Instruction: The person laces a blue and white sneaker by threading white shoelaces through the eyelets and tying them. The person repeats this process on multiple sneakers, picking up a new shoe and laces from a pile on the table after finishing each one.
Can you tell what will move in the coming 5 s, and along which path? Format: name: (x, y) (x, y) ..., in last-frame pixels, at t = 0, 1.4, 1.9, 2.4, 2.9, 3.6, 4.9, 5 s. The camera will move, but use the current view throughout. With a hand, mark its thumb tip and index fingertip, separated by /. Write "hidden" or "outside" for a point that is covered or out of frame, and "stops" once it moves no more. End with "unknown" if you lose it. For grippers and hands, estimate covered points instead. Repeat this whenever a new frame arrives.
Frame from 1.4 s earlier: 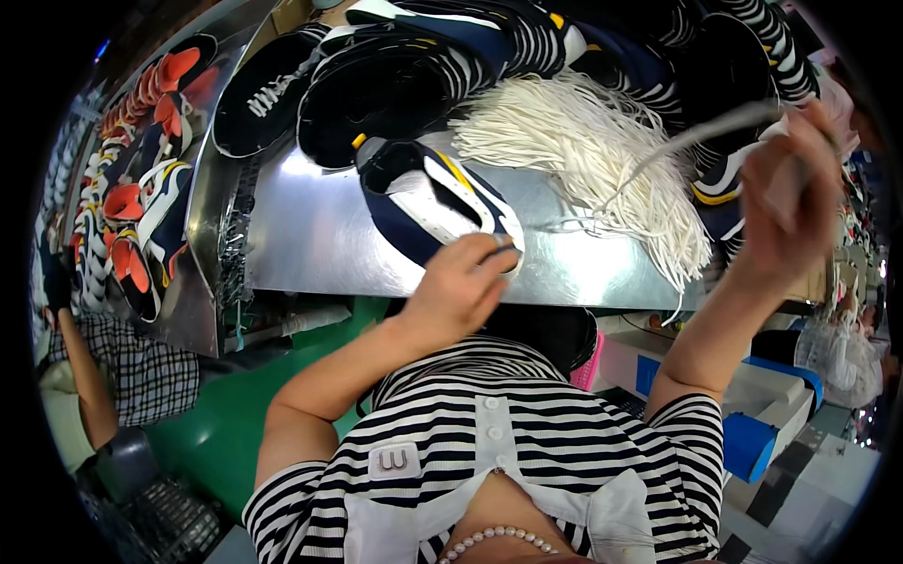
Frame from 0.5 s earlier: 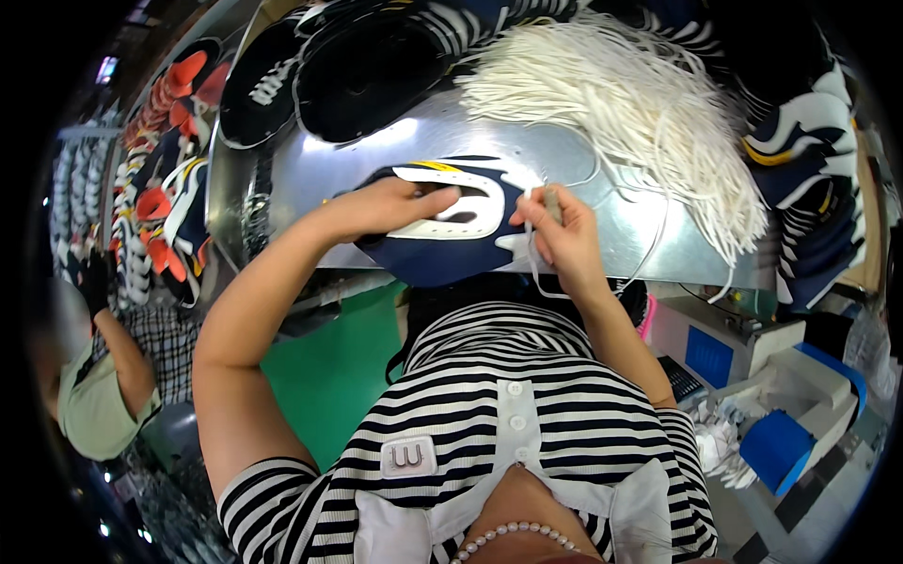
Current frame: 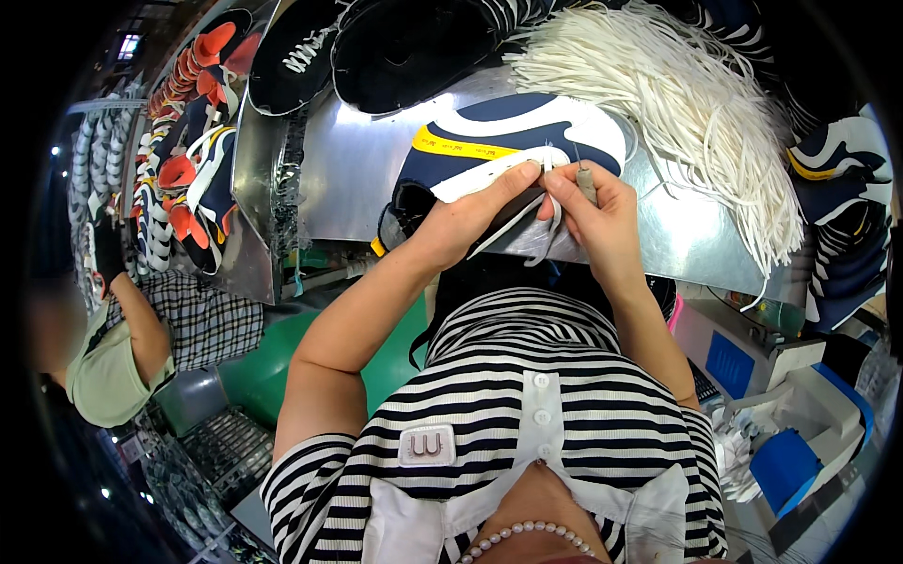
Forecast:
navy and white sneaker upper: (505, 169) (492, 176) (487, 159) (497, 123) (494, 175) (496, 181) (497, 190) (517, 179)
white shoelace: (550, 219) (537, 226) (554, 206) (581, 188) (550, 194) (559, 166) (575, 225) (575, 210)
small lacing awl: (586, 180) (626, 161) (611, 194) (617, 332) (612, 146) (600, 129) (704, 172) (637, 159)
left hand: (528, 168)/(541, 176) (523, 170)/(528, 172) (510, 199)/(502, 181) (480, 162)/(472, 131) (511, 198)/(510, 174) (545, 200)/(522, 188) (498, 254)/(519, 250) (508, 245)/(528, 239)
right hand: (549, 175)/(541, 183) (589, 177)/(609, 141) (574, 188)/(578, 187) (608, 336)/(608, 328) (577, 148)/(571, 133) (564, 132)/(568, 115) (691, 163)/(675, 142) (630, 140)/(604, 127)

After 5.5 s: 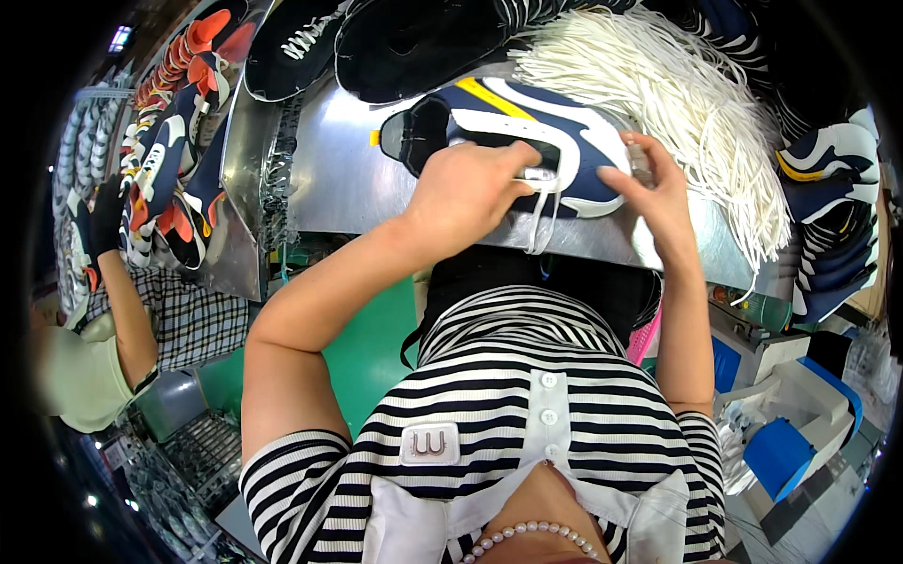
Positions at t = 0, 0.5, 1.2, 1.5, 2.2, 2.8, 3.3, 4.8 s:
navy and white sneaker upper: (508, 148) (507, 158) (539, 162) (547, 170) (566, 162) (543, 171) (557, 166) (535, 189)
white shoelace: (543, 204) (540, 221) (436, 142) (499, 146) (609, 193) (592, 207) (571, 196) (589, 200)
small lacing awl: (638, 161) (630, 176) (666, 192) (665, 194) (643, 175) (612, 183) hidden (617, 206)
left hand: (522, 187)/(531, 162) (526, 182)/(527, 179) (312, 103)/(306, 99) (375, 143)/(377, 140) (557, 189)/(539, 160) (574, 172)/(560, 177) (584, 174)/(582, 186) (549, 208)/(539, 182)
right hand: (600, 171)/(618, 142) (589, 177)/(609, 155) (633, 194)/(641, 170) (636, 197)/(652, 178) (614, 169)/(613, 156) (594, 188)/(612, 163) (577, 176)/(587, 178) (606, 204)/(606, 190)

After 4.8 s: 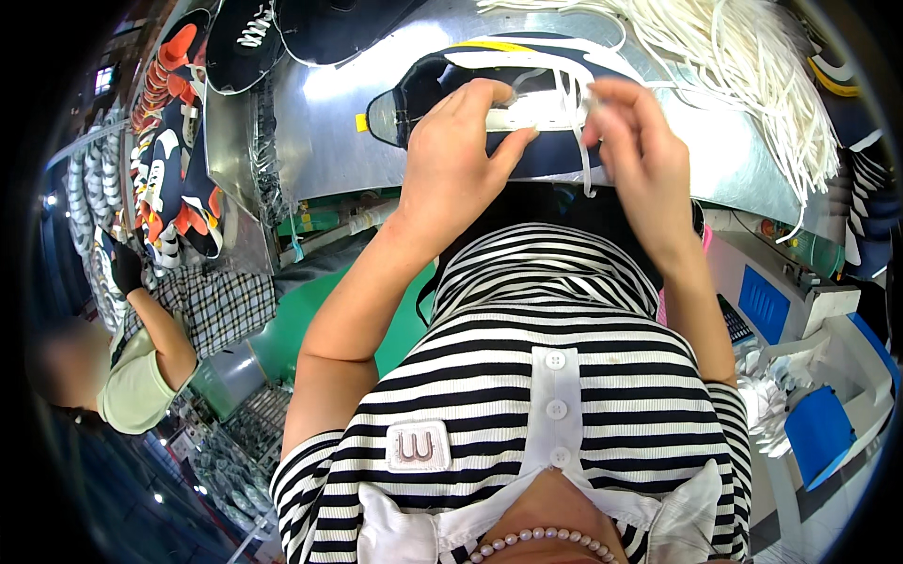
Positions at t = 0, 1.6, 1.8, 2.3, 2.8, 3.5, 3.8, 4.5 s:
navy and white sneaker upper: (505, 110) (500, 115) (514, 123) (497, 125) (498, 125) (511, 107) (508, 102) (511, 33)
white shoelace: (571, 113) (546, 158) (572, 124) (540, 128) (545, 140) (547, 112) (543, 103) (571, 72)
small lacing awl: (610, 116) (552, 126) (744, 29) (565, 75) (578, 122) (623, 101) (628, 164) (614, 125)
left hand: (527, 130)/(507, 101) (525, 177)/(517, 161) (527, 182)/(516, 142) (519, 108)/(480, 82) (508, 118)/(478, 87) (495, 92)/(473, 62) (519, 162)/(496, 107) (543, 120)/(535, 104)
right hand: (593, 114)/(593, 98) (533, 141)/(526, 122) (589, 51)/(581, 33) (533, 84)/(532, 71) (551, 121)/(563, 112) (599, 99)/(610, 84) (594, 154)/(611, 147) (573, 116)/(573, 122)

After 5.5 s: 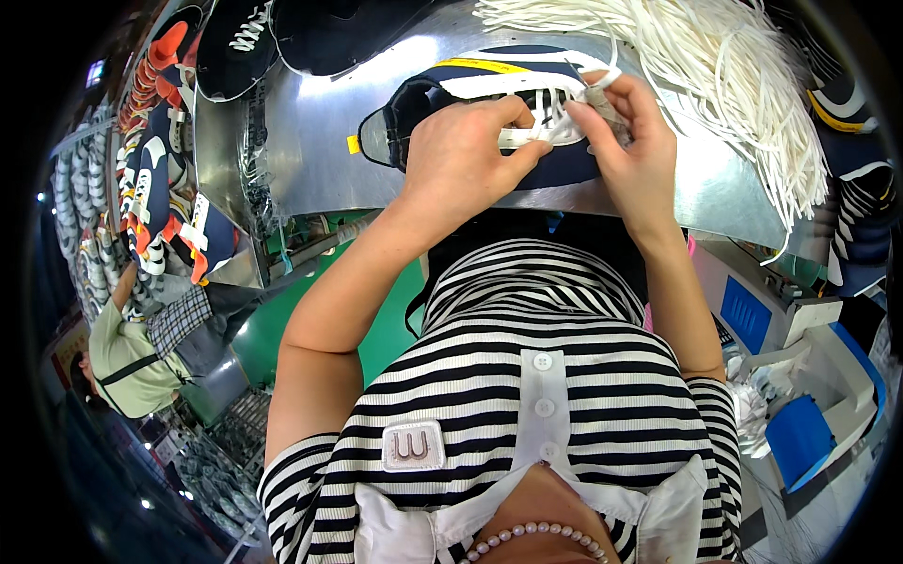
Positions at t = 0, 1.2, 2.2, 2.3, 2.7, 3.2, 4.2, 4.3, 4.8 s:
navy and white sneaker upper: (501, 120) (504, 133) (480, 144) (479, 141) (475, 142) (472, 137) (495, 134) (500, 128) (489, 136)
white shoelace: (557, 113) (535, 193) (524, 147) (525, 148) (519, 150) (505, 152) (512, 148) (503, 132) (526, 132)
small lacing awl: (600, 102) (548, 163) (562, 95) (553, 93) (587, 144) (582, 146) (571, 152) (548, 260) (599, 192)
left hand: (543, 150)/(515, 131) (522, 186)/(523, 179) (509, 126)/(465, 81) (515, 127)/(472, 86) (509, 131)/(471, 93) (499, 140)/(478, 96) (503, 118)/(488, 76) (504, 98)/(488, 67) (483, 181)/(474, 130)
right hand: (571, 107)/(583, 94) (571, 177)/(566, 147) (527, 107)/(524, 96) (520, 104)/(520, 94) (553, 130)/(559, 120) (519, 132)/(530, 112) (537, 170)/(522, 150) (525, 226)/(501, 218) (559, 192)/(557, 177)

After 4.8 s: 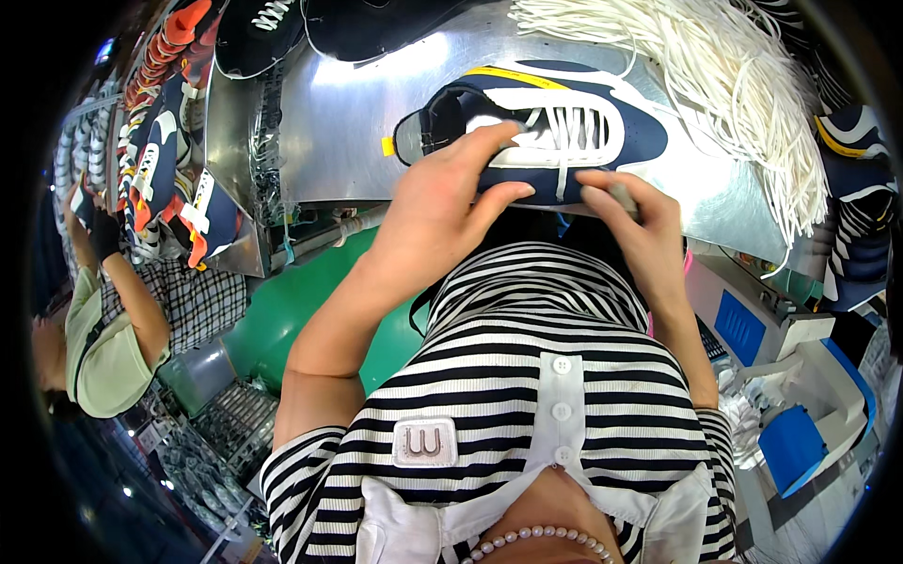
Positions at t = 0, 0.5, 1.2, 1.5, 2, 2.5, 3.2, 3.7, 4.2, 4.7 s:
navy and white sneaker upper: (532, 134) (529, 132) (522, 120) (523, 134) (535, 143) (486, 49) (275, 10) stops
white shoelace: (567, 134) (562, 121) (561, 118) (569, 136) (569, 139) (398, 42) (281, 13) stops
small lacing awl: (621, 199) (598, 145) (590, 164) (649, 159) (700, 122) (659, 109) (569, 139) (626, 58) (812, 237) (586, 91)
navy and white sneaker upper: (381, 21) (381, 21) (381, 21) (381, 21) (381, 21) (381, 21) (381, 21) outside (508, 80) (476, 115)
white shoelace: hidden hidden hidden hidden hidden hidden hidden (601, 134) (708, 178) (587, 210)
left hand: (515, 178)/(510, 127) (545, 167)/(529, 138) (547, 174)/(542, 145) (541, 181)/(540, 154) (484, 211)/(473, 182) (512, 103)/(509, 68) outside (306, 58)/(296, 59) (622, 188)/(628, 127) (489, 64)/(466, 81)
right hand: (584, 196)/(581, 181) (558, 135)/(559, 140) (560, 161)/(569, 166) (625, 152)/(622, 143) (691, 112)/(685, 95) (660, 86)/(651, 79) (566, 138)/(572, 127) (609, 60)/(627, 60) (773, 218)/(778, 206) (558, 84)/(555, 84)

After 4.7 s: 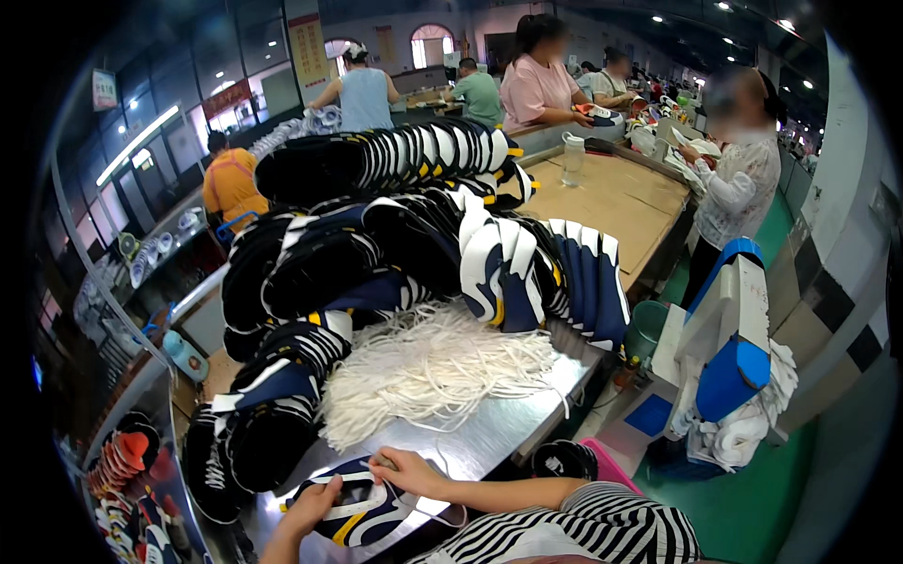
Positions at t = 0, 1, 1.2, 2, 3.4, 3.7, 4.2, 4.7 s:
small lacing awl: (385, 461) (397, 481) (409, 482) (397, 447) (392, 454) (372, 436) (420, 474) (411, 473)
navy and white sneaker upper: (353, 508) (352, 500) (352, 500) (351, 504) (353, 500) (355, 498) (364, 491) (363, 489)
white shoelace: (440, 510) (407, 505) (405, 504) (403, 523) (387, 484) (380, 471) stops
left hand: (340, 479)/(340, 493) (368, 490)/(371, 484) (367, 491)/(367, 484) (344, 490)/(357, 491) (376, 503)/(367, 495) (386, 490)/(373, 490) (381, 471)/(371, 485) (386, 484)/(378, 479)
right hand: (370, 469)/(372, 469) (386, 488)/(387, 474) (395, 487)/(394, 480) (387, 468)/(385, 437) (381, 470)/(379, 465) (358, 449)/(356, 443) (404, 480)/(409, 473) (403, 480)/(408, 473)

